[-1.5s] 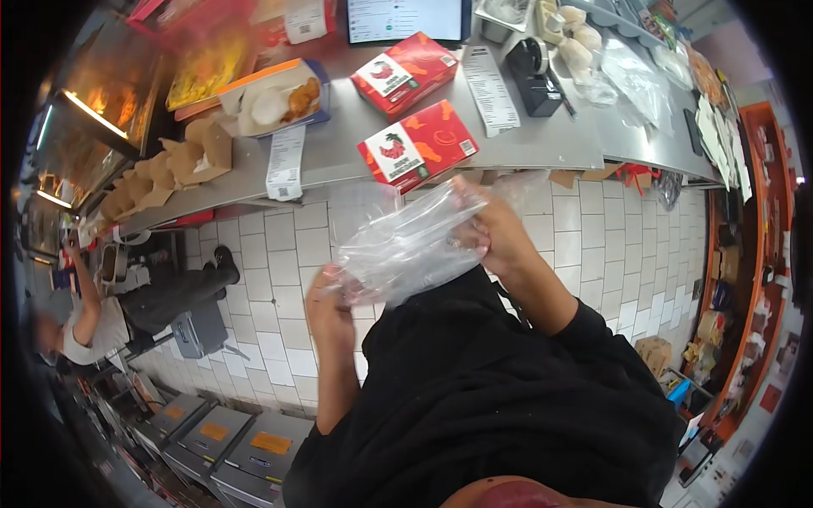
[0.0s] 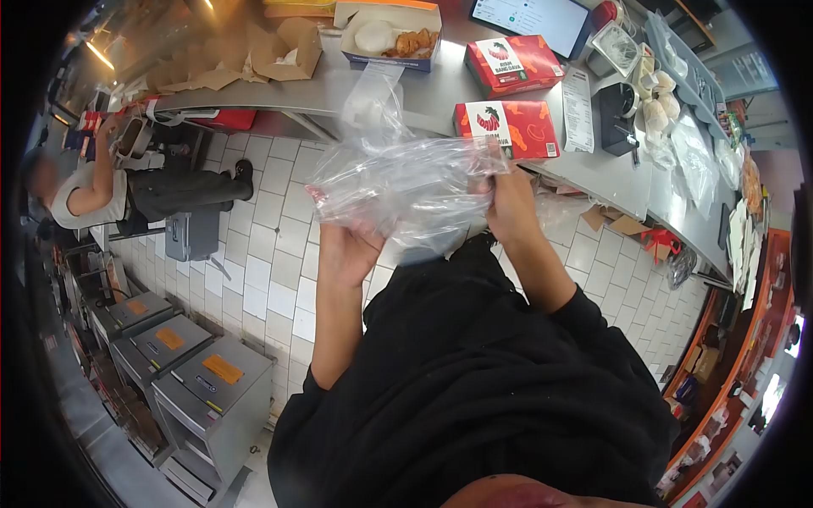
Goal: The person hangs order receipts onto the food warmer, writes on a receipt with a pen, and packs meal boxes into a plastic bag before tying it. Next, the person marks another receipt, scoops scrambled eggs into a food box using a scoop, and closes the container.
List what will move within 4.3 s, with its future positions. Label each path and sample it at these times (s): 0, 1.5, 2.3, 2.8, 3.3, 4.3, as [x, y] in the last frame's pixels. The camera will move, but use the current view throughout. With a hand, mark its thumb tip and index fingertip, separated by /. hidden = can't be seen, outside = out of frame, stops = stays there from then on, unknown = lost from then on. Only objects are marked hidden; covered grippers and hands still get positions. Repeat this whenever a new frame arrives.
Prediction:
clear plastic bag: [406, 190] [354, 233] [448, 192] [525, 132] [512, 177] [538, 119]
red meal box: [508, 130] [463, 111] [453, 177] [543, 101] hidden hidden
red meal box: [513, 63] [513, 63] [513, 63] [513, 65] [479, 14] [501, 145]
left hand: [307, 188]/[360, 186] [332, 208]/[327, 211] [340, 190]/[342, 156] [462, 102]/[463, 92] [390, 108]/[402, 121] [450, 76]/[441, 82]
right hand: [496, 142]/[477, 151] [484, 145]/[466, 69] [481, 176]/[432, 148] [558, 64]/[532, 10] [604, 39]/outside [576, 157]/[560, 127]

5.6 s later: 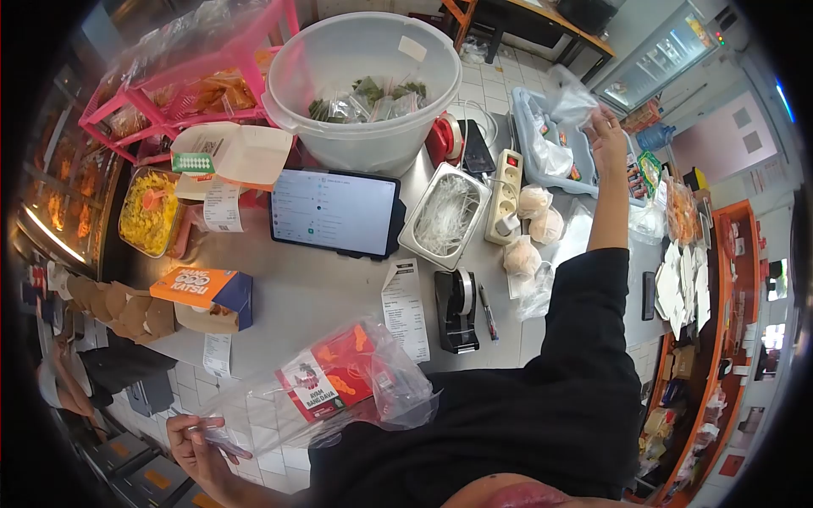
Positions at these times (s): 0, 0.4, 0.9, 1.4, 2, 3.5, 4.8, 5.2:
clear plastic bag: [333, 387] [333, 396] [324, 408] [328, 404] [308, 376] [308, 376] [333, 426] [338, 423]
red meal box: [333, 371] [332, 378] [314, 393] [334, 376] [337, 367] [337, 367] [336, 395] [336, 393]
small clear plastic packet: [572, 99] [532, 153] [258, 402] hidden hidden hidden hidden hidden
left hand: [189, 433]/[187, 415] [216, 455]/[209, 435] [237, 469]/[217, 426] [246, 474]/[234, 449] [209, 241]/[201, 206] [213, 217]/[215, 188] [274, 484]/[245, 458] [269, 499]/[236, 493]
right hand: [587, 113]/[584, 112] [539, 137]/[547, 136] [335, 427]/[301, 428] [355, 438]/[366, 430] [204, 187]/[195, 153] [187, 165]/[179, 130] [377, 445]/[384, 405] [444, 416]/[438, 383]

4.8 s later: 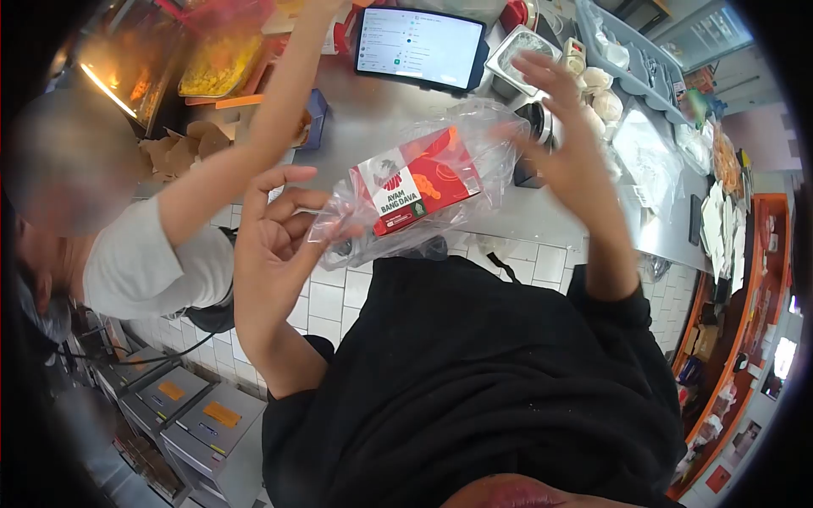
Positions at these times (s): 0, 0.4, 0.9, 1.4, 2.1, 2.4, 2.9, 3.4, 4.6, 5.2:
clear plastic bag: [419, 184] [424, 184] [378, 235] [443, 165] [422, 184] [396, 181] [383, 175] [380, 161] [374, 162] [382, 163]
red meal box: [415, 182] [414, 185] [438, 185] [462, 185] [428, 184] [393, 186] [389, 183] [392, 173] [386, 167] [396, 169]
thin white cable tie: hidden hidden hidden hidden hidden hidden [573, 59] [438, 178] [385, 161] [397, 162]
left hand: [334, 220]/[308, 170] [315, 248]/[272, 212] [398, 173]/[385, 139] [465, 127]/[458, 166] [423, 122]/[423, 116] [400, 163]/[391, 150] [404, 163]/[396, 170] [391, 150]/[394, 158] [375, 152]/[372, 148] [380, 164]/[382, 159]
right hand: [500, 127]/[517, 63] [560, 130]/[554, 86] [372, 220]/[390, 210] [587, 146]/[608, 126] [547, 107]/[511, 136] [514, 56]/[520, 58] [562, 49]/[570, 54] [450, 181]/[450, 169] [394, 167]/[397, 164] [399, 174]/[406, 158]

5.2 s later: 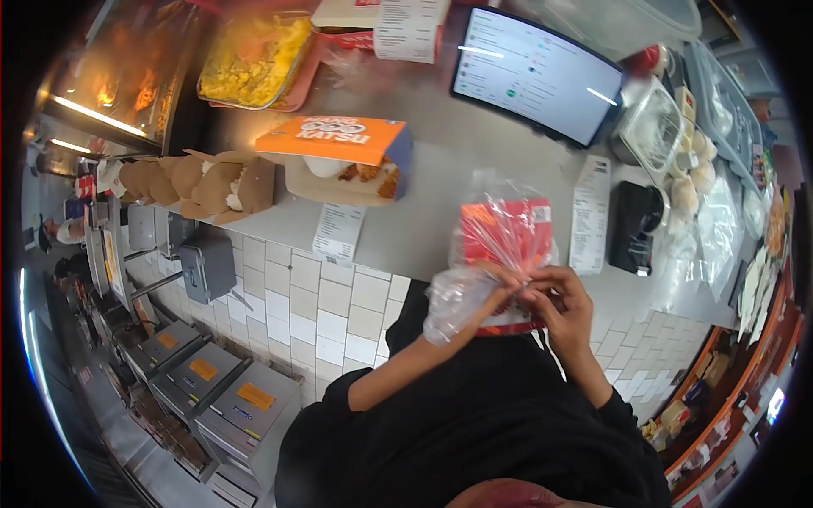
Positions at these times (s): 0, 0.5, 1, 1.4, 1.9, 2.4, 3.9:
clear plastic bag: [498, 260] [497, 232] [497, 236] [495, 241] [493, 237] [510, 256] [536, 247]
red meal box: [508, 260] [505, 235] [503, 233] [502, 234] [499, 241] [519, 255] [527, 234]
long order receipt: [589, 213] [589, 213] [589, 213] [589, 213] [589, 213] [576, 232] [485, 236]
thin white cable tie: [526, 283] [523, 259] [521, 265] [520, 271] [539, 272] hidden hidden
left hand: [509, 289]/[513, 284] [504, 259]/[508, 255] [504, 277]/[506, 263] [505, 289]/[509, 268] [498, 246]/[494, 217] [618, 310]/[603, 270] [532, 221]/[521, 203]
right hand: [524, 294]/[532, 271] [522, 268]/[533, 253] [527, 273]/[531, 267] [534, 274]/[543, 269] [556, 277]/[562, 270] [605, 315]/[612, 294] [547, 254]/[540, 268]

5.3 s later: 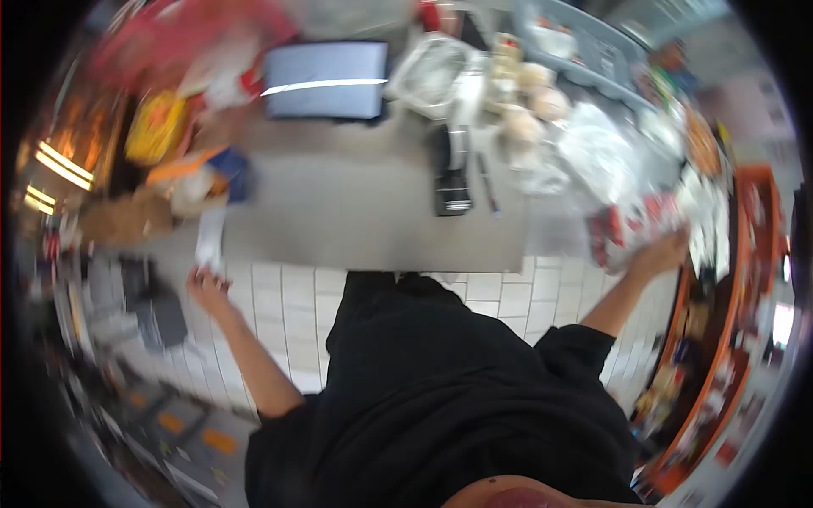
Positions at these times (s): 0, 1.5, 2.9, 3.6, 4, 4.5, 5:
clear plastic bag: [635, 229] [595, 225] stops
red meal box: [635, 226] [597, 227] stops
order receipt with QR code: [210, 239] [301, 201] [302, 189] stops
ballpoint pen: [488, 183] [338, 240] [332, 232] [332, 198] stops
orange plastic scoop: hidden hidden hidden [101, 140] [145, 121] [141, 144] [147, 143]
left hand: [204, 266]/[196, 266] [290, 208]/[274, 177] [296, 229]/[278, 183] [136, 226]/[135, 215] [114, 167]/[122, 163] [131, 152]/[137, 146] [131, 154]/[136, 148]
right hand: [683, 227]/[682, 219] [307, 212]/[314, 191] [304, 208]/[312, 217] [153, 119]/[159, 117] [156, 111]/[162, 104] [152, 144]/[153, 143] [144, 139]/[149, 143]

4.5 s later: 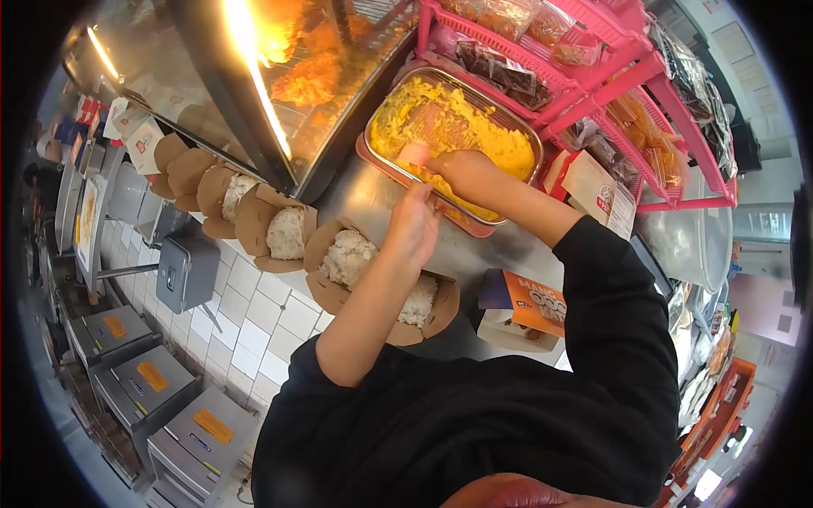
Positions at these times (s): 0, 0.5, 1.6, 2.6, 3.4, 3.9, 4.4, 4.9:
orange plastic scoop: [415, 155] [422, 159] [476, 151] [588, 307] [476, 146] stops
orange and blue katsu box: [521, 310] [521, 310] [521, 310] [528, 311] [538, 316] [523, 315] [526, 325] [526, 311]
portion of scrambled eggs: hidden [412, 158] [465, 143] [510, 328] stops
clear sauce packet: hidden hidden hidden hidden outside [650, 52] [717, 190] [731, 307]
left hand: [428, 179]/[435, 173] [432, 187]/[435, 177] [455, 220]/[445, 186] [522, 289]/[533, 273] [506, 325]/[526, 290] [514, 316]/[525, 289] [510, 329]/[513, 311] [505, 302]/[488, 291]
right hand: [441, 178]/[434, 171] [440, 164]/[434, 168] [507, 171]/[498, 179] [595, 361]/[595, 351] outside [782, 146]/[778, 133] [681, 248]/[678, 239] [751, 289]/[754, 280]

